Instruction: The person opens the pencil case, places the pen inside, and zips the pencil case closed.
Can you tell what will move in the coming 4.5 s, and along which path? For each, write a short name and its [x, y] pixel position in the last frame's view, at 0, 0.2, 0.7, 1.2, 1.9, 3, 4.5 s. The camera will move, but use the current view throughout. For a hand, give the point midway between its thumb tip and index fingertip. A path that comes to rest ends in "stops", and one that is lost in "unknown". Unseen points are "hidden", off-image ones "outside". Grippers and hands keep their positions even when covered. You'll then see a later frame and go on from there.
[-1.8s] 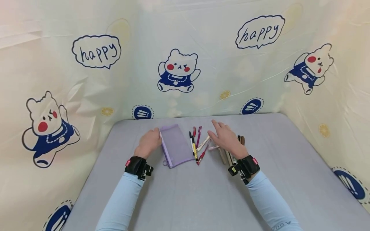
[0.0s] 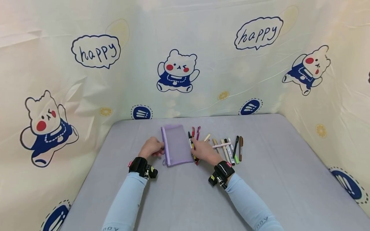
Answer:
purple mesh pencil case: [177, 146] [178, 145] [176, 143] [164, 137] [166, 139] [168, 142] [169, 142]
yellow pen with black cap: [193, 148] [192, 148] [192, 147] [192, 147] [192, 142] [175, 133] [160, 151]
left hand: [157, 149] [158, 148] [157, 145] [152, 134] [157, 134] [162, 138] [162, 138]
right hand: [186, 144] [185, 144] [186, 146] [186, 150] [184, 139] [167, 132] [182, 134]

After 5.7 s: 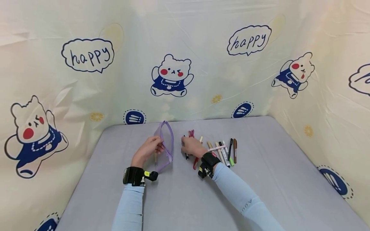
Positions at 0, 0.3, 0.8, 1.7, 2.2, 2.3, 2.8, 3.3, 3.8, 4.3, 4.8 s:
white pen with black cap: [185, 147] [185, 145] [179, 137] [169, 136] hidden hidden hidden hidden hidden hidden hidden
slim red-capped pen: [190, 134] [190, 134] [190, 134] [190, 134] [190, 134] [190, 134] [190, 134] [190, 134] [188, 142] [186, 140] [179, 137]
right hand: [177, 147] [176, 142] [171, 135] [162, 132] [166, 131] [168, 132] [178, 136] [181, 142] [180, 143] [178, 139] [172, 135]

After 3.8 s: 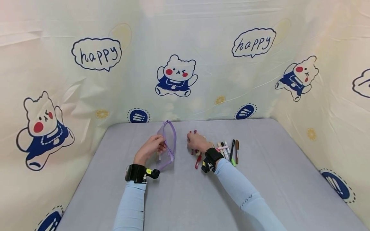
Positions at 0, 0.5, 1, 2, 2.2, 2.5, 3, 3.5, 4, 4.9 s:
slim red-capped pen: [191, 141] [190, 138] [183, 135] [169, 135] hidden hidden hidden hidden hidden hidden
magenta pen: [196, 136] [196, 136] [196, 136] [196, 136] [196, 136] [196, 136] [196, 136] [194, 144] [192, 141] [178, 134]
right hand: [183, 142] [181, 138] [175, 134] [163, 136] [164, 136] [169, 133] [184, 136] [189, 141] [188, 138] [176, 133]

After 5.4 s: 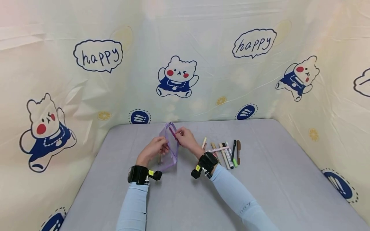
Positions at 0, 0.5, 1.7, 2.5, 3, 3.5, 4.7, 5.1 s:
pale pink pen: [219, 149] [219, 149] [219, 149] [214, 150] [213, 148] [210, 141] [182, 135] [176, 137]
right hand: [171, 134] [171, 133] [202, 142] [209, 151] [208, 149] [205, 143] [176, 135] [170, 135]

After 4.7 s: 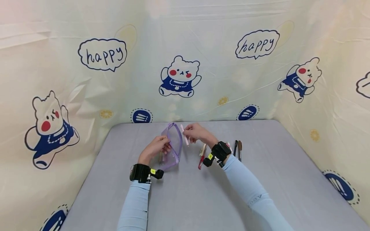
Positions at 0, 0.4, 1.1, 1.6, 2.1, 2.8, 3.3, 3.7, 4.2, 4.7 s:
red pen with clear barrel: [202, 160] [202, 160] [202, 160] [202, 160] [202, 160] [203, 159] [203, 160] [203, 158] [195, 147] [182, 142]
right hand: [178, 134] [172, 135] [175, 133] [185, 138] [196, 145] [197, 152] [197, 152] [196, 150] [188, 140] [177, 134]

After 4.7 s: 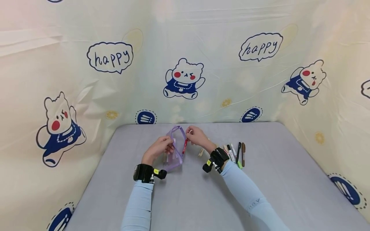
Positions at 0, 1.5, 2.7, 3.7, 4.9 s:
cream white pen: [202, 151] [204, 149] [203, 149] [193, 145] [178, 143]
right hand: [181, 134] [198, 143] [198, 148] [187, 143] [179, 140]

